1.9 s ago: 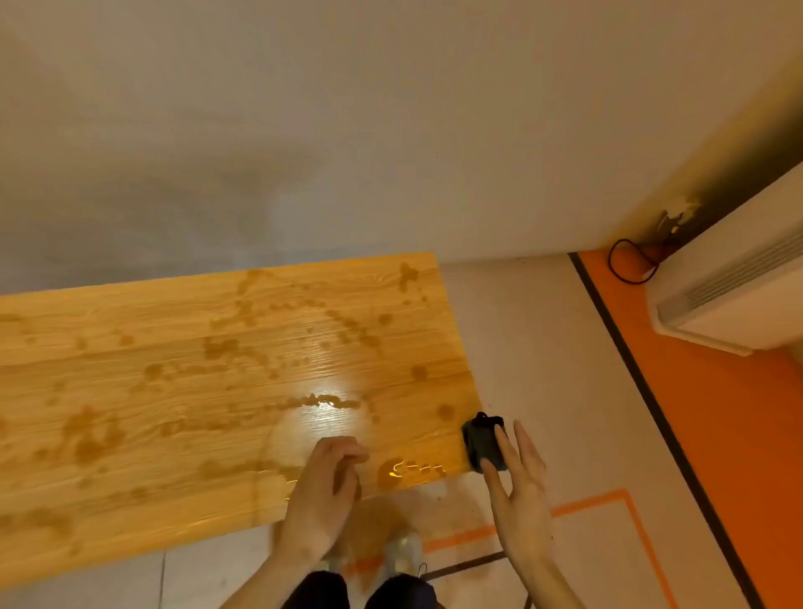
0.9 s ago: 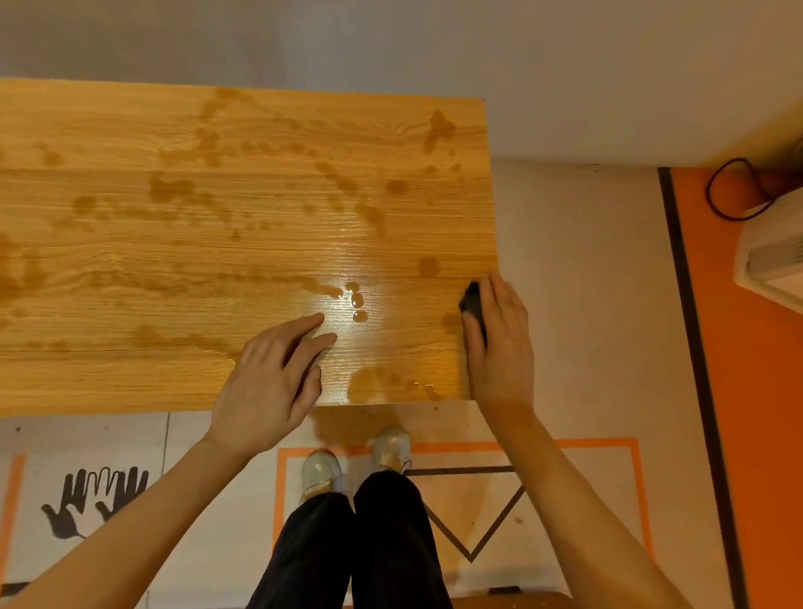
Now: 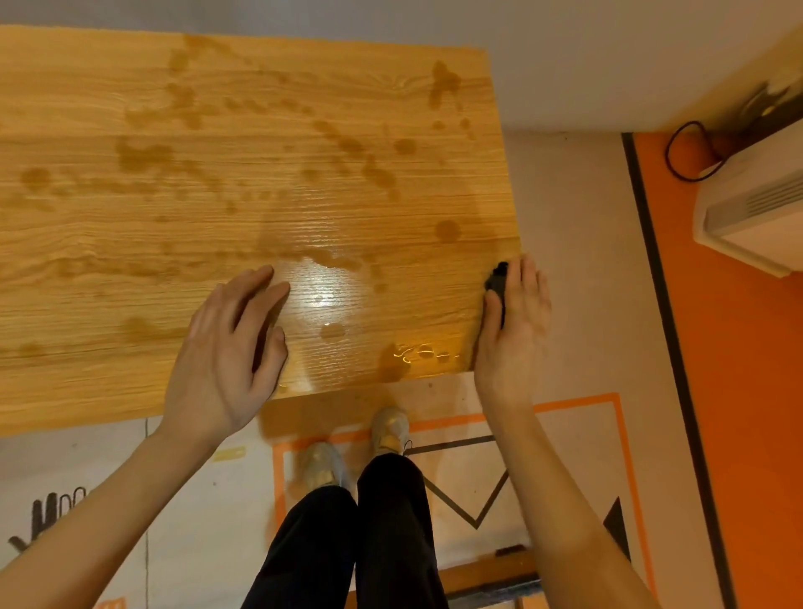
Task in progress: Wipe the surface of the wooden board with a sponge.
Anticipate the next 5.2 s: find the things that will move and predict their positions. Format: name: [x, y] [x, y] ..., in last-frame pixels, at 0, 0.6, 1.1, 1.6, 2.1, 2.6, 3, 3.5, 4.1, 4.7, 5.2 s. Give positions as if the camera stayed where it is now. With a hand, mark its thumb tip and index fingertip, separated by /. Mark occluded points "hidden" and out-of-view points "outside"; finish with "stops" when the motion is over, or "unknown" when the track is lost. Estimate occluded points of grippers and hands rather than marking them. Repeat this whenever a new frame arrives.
black sponge: [499, 289] [407, 323] [383, 336] [347, 339] [349, 330] [355, 318] [369, 237] [409, 225] [458, 279] [484, 182] [405, 169]
left hand: [278, 327]/[277, 288] [275, 326]/[276, 287] [276, 326]/[276, 287] [276, 327]/[277, 288] [278, 330]/[279, 290] [279, 327]/[278, 287] [296, 253]/[286, 212] [299, 222]/[291, 190] stops
right hand: [503, 292]/[527, 259] [407, 349]/[399, 297] [368, 351]/[387, 311] [338, 366]/[350, 315] [348, 357]/[343, 314] [358, 344]/[347, 309] [376, 263]/[369, 217] [407, 248]/[411, 208] [462, 301]/[457, 261] [481, 194]/[490, 163] [417, 195]/[411, 153]

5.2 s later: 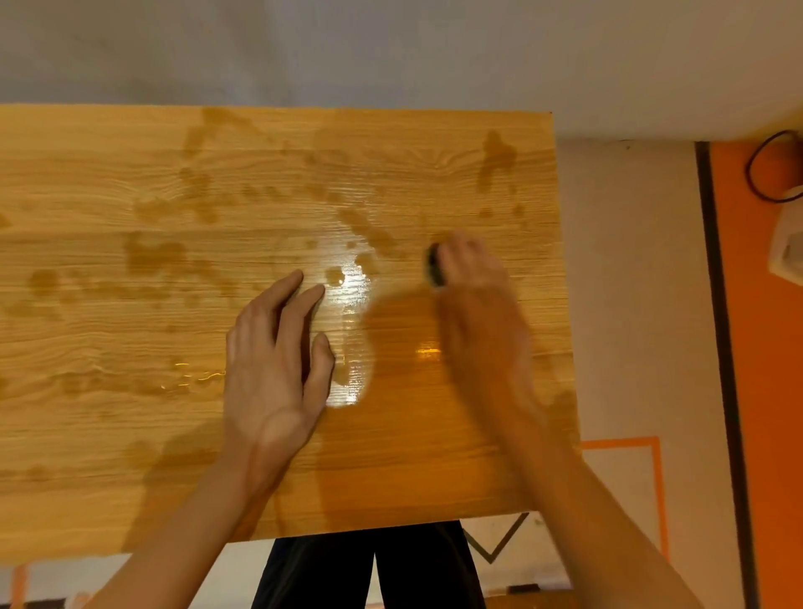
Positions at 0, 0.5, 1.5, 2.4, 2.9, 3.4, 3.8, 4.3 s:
black sponge: [442, 265] [481, 232] [490, 199] [362, 176] [392, 145] [439, 105] [470, 142] [512, 145]
left hand: [319, 334]/[312, 288] [319, 325]/[315, 271] [294, 220]/[290, 170] [293, 205]/[287, 158] [295, 208]/[288, 159] [297, 208]/[291, 163] [297, 208]/[290, 160] [305, 169]/[297, 126]
right hand: [454, 294]/[451, 247] [479, 260]/[489, 216] [485, 220]/[501, 183] [365, 206]/[363, 155] [397, 176]/[396, 115] [437, 122]/[446, 78] [468, 175]/[477, 116] [512, 164]/[520, 118]

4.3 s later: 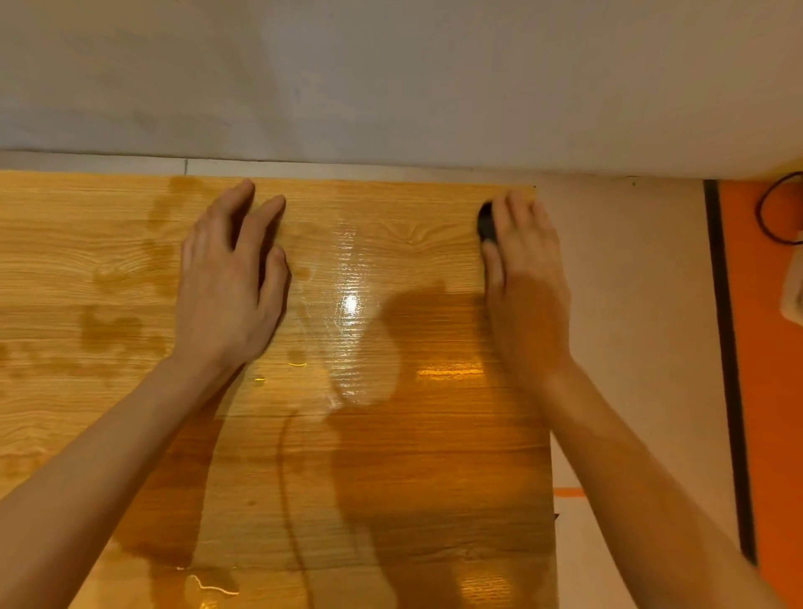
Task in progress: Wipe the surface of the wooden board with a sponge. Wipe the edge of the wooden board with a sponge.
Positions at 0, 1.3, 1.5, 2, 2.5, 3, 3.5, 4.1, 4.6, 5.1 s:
black sponge: [492, 224] [378, 164] [336, 164] [538, 204] [549, 269] [548, 213] [558, 453] [555, 469] outside outside
left hand: [273, 246]/[268, 199] [273, 246]/[269, 199] [273, 246]/[271, 199] [273, 248]/[270, 200] [386, 387]/[385, 331] [383, 383]/[381, 328] [384, 381]/[383, 328] [390, 388]/[385, 333] [373, 425]/[366, 360] [233, 517]/[224, 455]
right hand: [492, 243]/[501, 197] [368, 138]/[381, 167] [322, 144]/[339, 175] [554, 191]/[529, 194] [548, 265]/[525, 260] [542, 207]/[518, 225] [557, 453]/[539, 430] [566, 459]/[536, 436] outside [518, 602]/[536, 598]

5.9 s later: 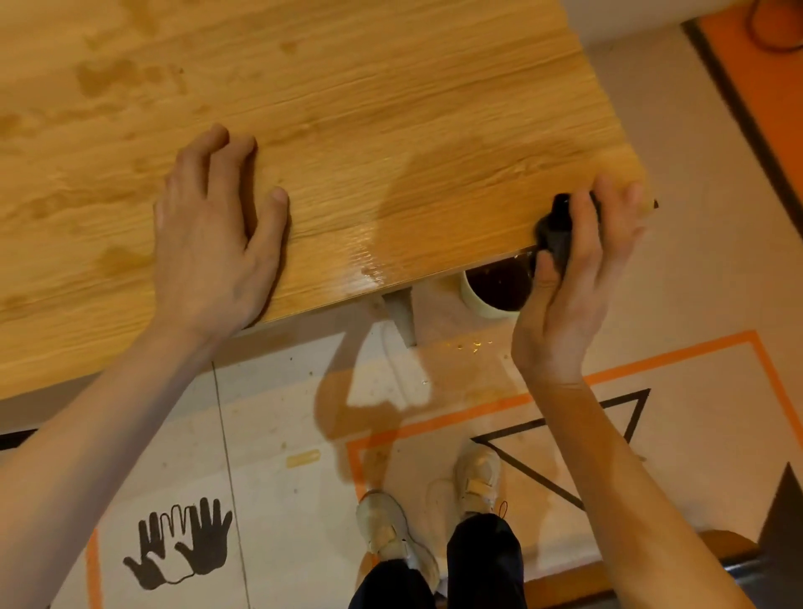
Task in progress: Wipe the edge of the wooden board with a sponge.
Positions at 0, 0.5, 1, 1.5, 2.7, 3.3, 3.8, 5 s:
black sponge: [563, 235] [491, 256] [383, 276] [197, 320] [245, 221] [295, 156] [286, 160] [203, 176]
left hand: [271, 185]/[240, 139] [275, 189]/[243, 138] [203, 204]/[188, 146] [118, 220]/[105, 177] [122, 222]/[112, 182] [125, 229]/[114, 186] [121, 219]/[115, 185] [132, 229]/[119, 184]
right hand: [555, 236]/[582, 188] [499, 265]/[528, 200] [427, 294]/[407, 225] [251, 345]/[210, 271] [257, 246]/[250, 200] [300, 172]/[298, 127] [284, 174]/[281, 132] [211, 205]/[195, 147]

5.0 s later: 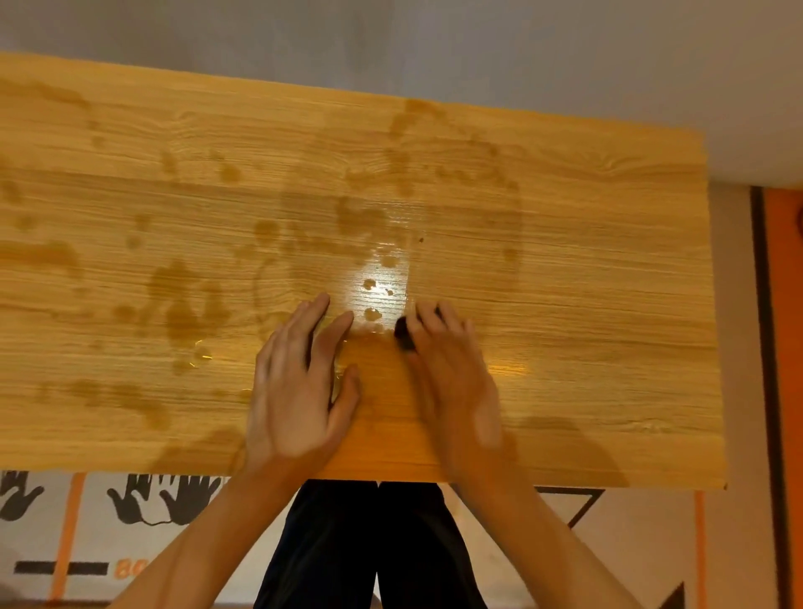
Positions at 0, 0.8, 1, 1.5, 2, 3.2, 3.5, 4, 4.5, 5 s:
black sponge: [410, 334] [396, 234] [546, 238] [554, 229] [515, 190] [444, 96] [432, 188] [440, 184] [482, 132] [459, 97]
left hand: [351, 366]/[343, 316] [353, 221]/[346, 179] [353, 223]/[347, 179] [351, 217]/[345, 177] [355, 223]/[348, 181] [340, 157]/[323, 113] stops
right hand: [407, 356]/[414, 311] [396, 259]/[399, 223] [548, 244]/[558, 219] [553, 231]/[566, 209] [514, 202]/[526, 174] [448, 122]/[462, 88] [441, 219]/[437, 168] [446, 210]/[447, 162] [489, 155]/[501, 110] [477, 71]/[472, 98]

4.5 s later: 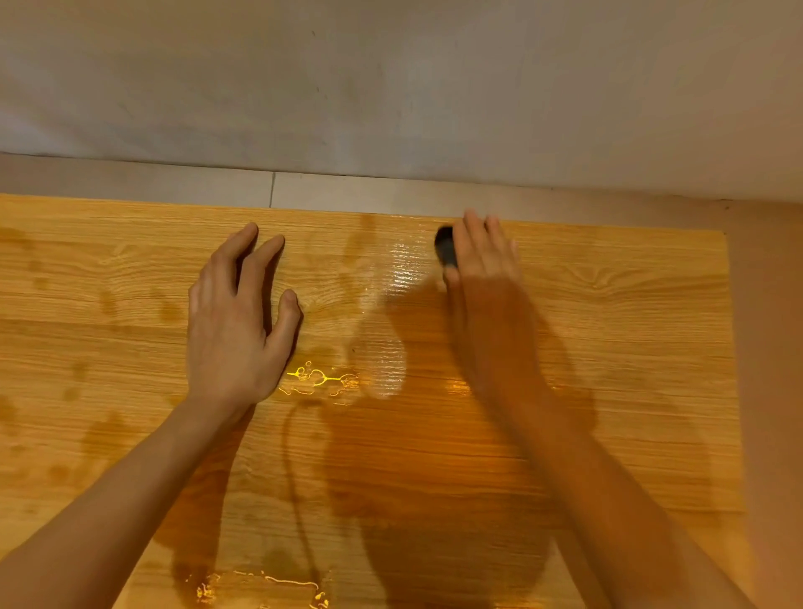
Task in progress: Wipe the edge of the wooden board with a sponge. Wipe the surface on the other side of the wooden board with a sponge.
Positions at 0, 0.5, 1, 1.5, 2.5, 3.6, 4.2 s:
black sponge: [450, 247] [424, 207] [422, 208] [352, 207] [310, 328] [265, 344] [242, 235]
left hand: [288, 290]/[270, 239] [288, 290]/[270, 239] [237, 300]/[213, 241] [143, 303]/[118, 253] [142, 299]/[117, 255] [144, 297]/[122, 252] [144, 295]/[119, 247]
right hand: [459, 272]/[470, 223] [439, 185]/[440, 204] [437, 189]/[439, 206] [351, 188]/[368, 204] [313, 346]/[323, 299] [261, 365]/[267, 319] [236, 244]/[251, 206]

